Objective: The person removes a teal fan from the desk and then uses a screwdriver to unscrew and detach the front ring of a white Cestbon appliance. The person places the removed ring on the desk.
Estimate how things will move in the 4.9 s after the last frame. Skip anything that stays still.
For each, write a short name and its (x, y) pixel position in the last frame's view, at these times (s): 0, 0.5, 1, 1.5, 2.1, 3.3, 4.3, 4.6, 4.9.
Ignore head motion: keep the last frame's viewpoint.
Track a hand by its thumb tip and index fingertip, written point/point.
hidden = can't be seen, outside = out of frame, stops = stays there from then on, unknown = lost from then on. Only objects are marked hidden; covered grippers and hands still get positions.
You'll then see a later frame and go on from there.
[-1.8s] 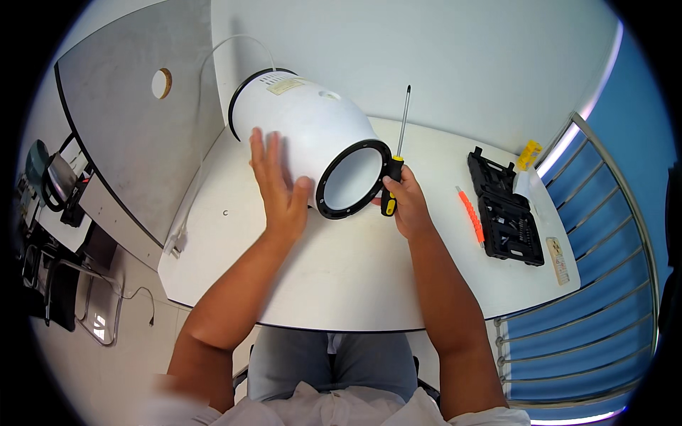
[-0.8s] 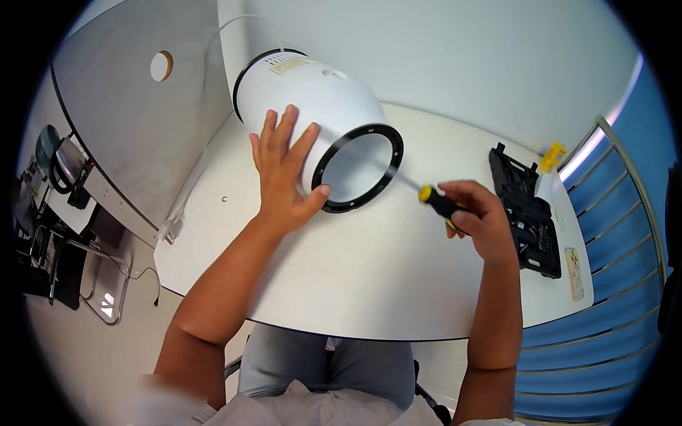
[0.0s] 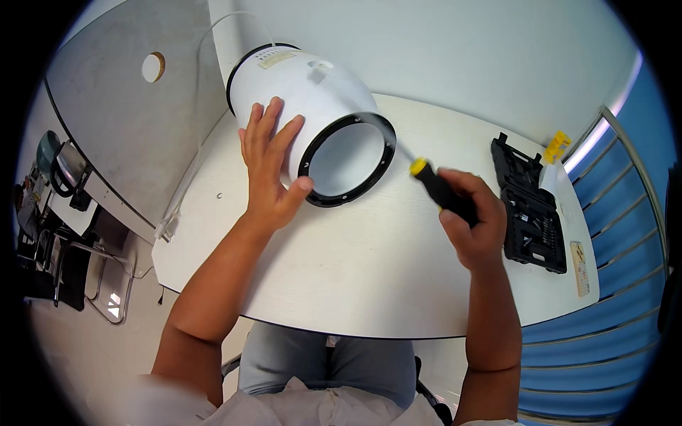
white barrel-shaped appliance with black ring: (311, 117) (310, 118) (310, 118) (308, 116) (306, 113) (306, 132) (334, 181) (336, 195) (335, 195)
black and yellow screwdriver: (419, 167) (426, 206) (423, 202) (421, 202) (375, 267) (383, 288) (425, 341) (437, 357) (436, 362)
right hand: (443, 218)/(439, 180) (472, 234)/(453, 202) (469, 232)/(452, 200) (468, 233)/(450, 200) (390, 323)/(409, 288) (404, 334)/(429, 316) (440, 379)/(442, 351) (449, 389)/(469, 361) (448, 395)/(474, 369)

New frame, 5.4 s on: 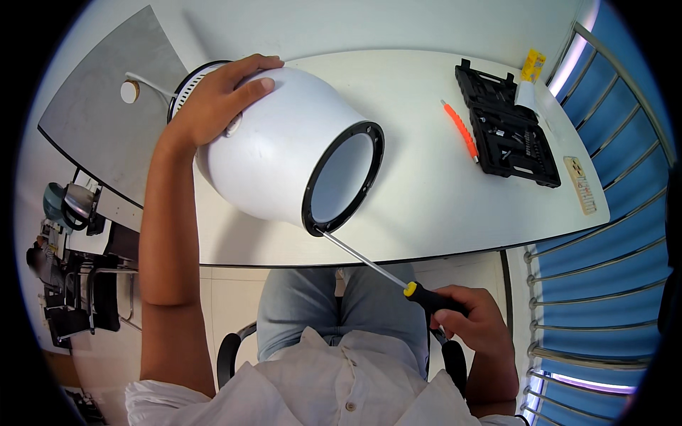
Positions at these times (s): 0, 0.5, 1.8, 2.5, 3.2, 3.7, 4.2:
white barrel-shaped appliance with black ring: (279, 147) (277, 145) (278, 143) (283, 124) (279, 121) (277, 123) hidden
black and yellow screwdriver: (409, 289) (411, 287) (415, 282) (429, 235) (422, 237) stops
left hand: (267, 85)/(275, 67) (270, 85)/(276, 65) (271, 82)/(278, 66) (291, 53)/(289, 60) (280, 50)/(281, 57) (275, 54)/(278, 58) unknown
right hand: (437, 317)/(429, 303) (432, 317)/(444, 286) (440, 322)/(454, 292) (469, 267)/(485, 240) (505, 297)/(501, 249) (478, 308)/(497, 269) (480, 302)/(501, 260)

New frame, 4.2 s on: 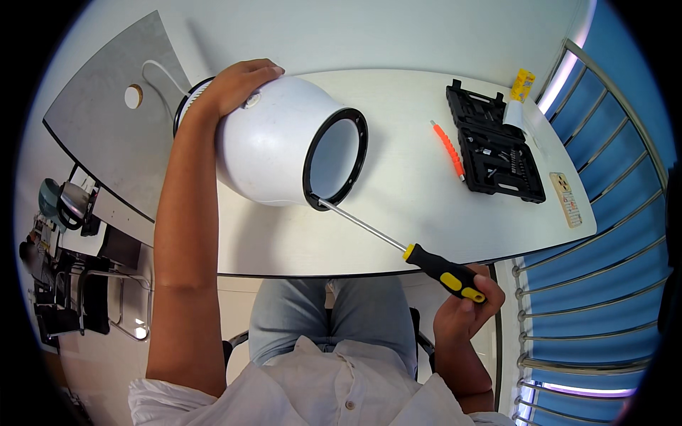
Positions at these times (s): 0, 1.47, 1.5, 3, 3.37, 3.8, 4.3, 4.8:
white barrel-shaped appliance with black ring: hidden (274, 137) (273, 136) (272, 138) (275, 138) (293, 130) stops
black and yellow screwdriver: (408, 252) (406, 245) (406, 243) (414, 232) (432, 231) (464, 204) (475, 213) (493, 207)
small metal screw: hidden hidden hidden hidden (328, 193) (415, 178) (416, 186) hidden
right hand: (463, 309)/(483, 270) (454, 292)/(482, 256) (454, 290)/(481, 253) (471, 265)/(474, 235) (491, 260)/(493, 232) (495, 223)/(499, 212) (510, 227)/(510, 218) (525, 225)/(525, 217)

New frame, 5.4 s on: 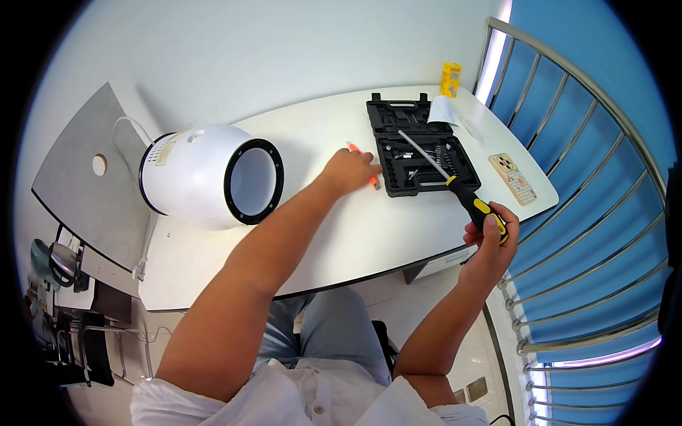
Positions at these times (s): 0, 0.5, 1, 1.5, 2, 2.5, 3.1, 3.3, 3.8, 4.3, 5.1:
white barrel-shaped appliance with black ring: (208, 176) (208, 176) (208, 176) (207, 190) (207, 196) (209, 191) (210, 183) stops
black and yellow screwdriver: (451, 181) (461, 175) (371, 195) (336, 229) (330, 233) (327, 229) (327, 227) (327, 226) (327, 229) (326, 233) (327, 227)
orange flexible screwdriver extension: (368, 168) (417, 154) (439, 154) stops
left hand: (364, 172)/(372, 170) (408, 160)/(425, 144) (226, 148)/(229, 148) (241, 160)/(239, 138) (241, 160)/(235, 139) (244, 152)/(239, 138) (250, 141)/(244, 135) (250, 139)/(242, 136) (247, 142)/(240, 135) stops
right hand: (491, 215)/(492, 204) (502, 220)/(503, 205) (427, 223)/(429, 204) (393, 233)/(390, 217) (386, 230)/(382, 218) (383, 228)/(379, 215) (383, 229)/(380, 217) (383, 232)/(380, 216) (377, 251)/(375, 221) (368, 244)/(378, 222) (364, 240)/(374, 212)

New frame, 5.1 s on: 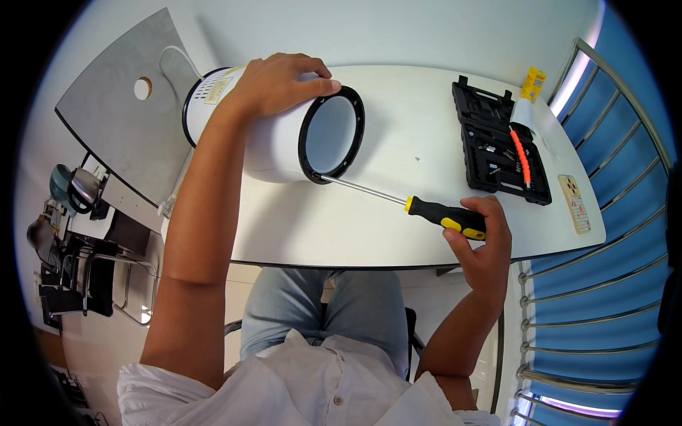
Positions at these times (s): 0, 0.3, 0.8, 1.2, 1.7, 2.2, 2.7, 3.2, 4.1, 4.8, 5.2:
right hand: (446, 228)/(465, 202) (434, 238)/(460, 209) (484, 227)/(476, 206) (485, 210)/(474, 204) (457, 230)/(466, 199) (447, 234)/(458, 214) (441, 241)/(453, 223) (436, 240)/(450, 218) (440, 247)/(452, 213) (430, 244)/(443, 217) (429, 244)/(440, 222)

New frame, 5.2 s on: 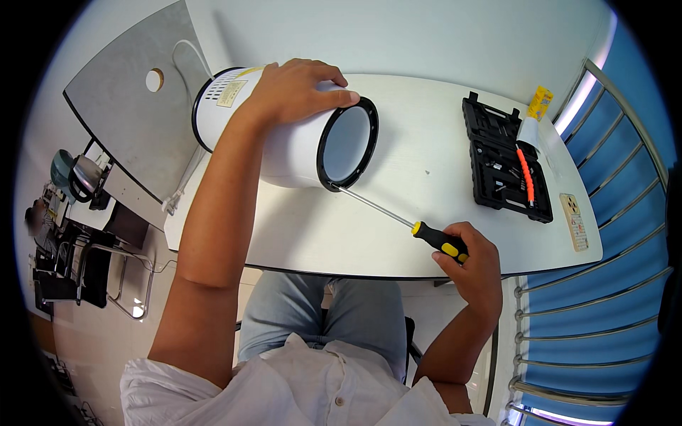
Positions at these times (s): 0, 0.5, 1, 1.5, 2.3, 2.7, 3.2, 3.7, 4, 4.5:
white barrel-shaped appliance with black ring: (287, 131) (286, 130) (283, 126) (283, 126) (283, 126) (283, 126) (287, 132) (292, 132) (290, 134) (278, 143)
black and yellow screwdriver: (416, 228) (445, 221) (460, 229) (465, 234) (496, 217) (502, 208) (431, 220) (423, 219) (423, 218) (420, 226)
small metal screw: hidden (375, 167) (403, 179) (407, 187) (429, 172) stops
left hand: (352, 102)/(336, 87) (350, 101)/(337, 83) (397, 165)/(412, 152) (393, 188)/(393, 184) (407, 170)/(415, 163) (416, 216)/(426, 200) (346, 69)/(338, 60) (350, 85)/(333, 87) (350, 87)/(334, 87) (335, 102)/(328, 95)
right hand: (437, 256)/(448, 235) (457, 252)/(470, 236) (475, 255)/(485, 243) (483, 261)/(491, 250) (505, 243)/(512, 238) (505, 240)/(512, 232) (451, 246)/(459, 235) (444, 243)/(450, 231) stops

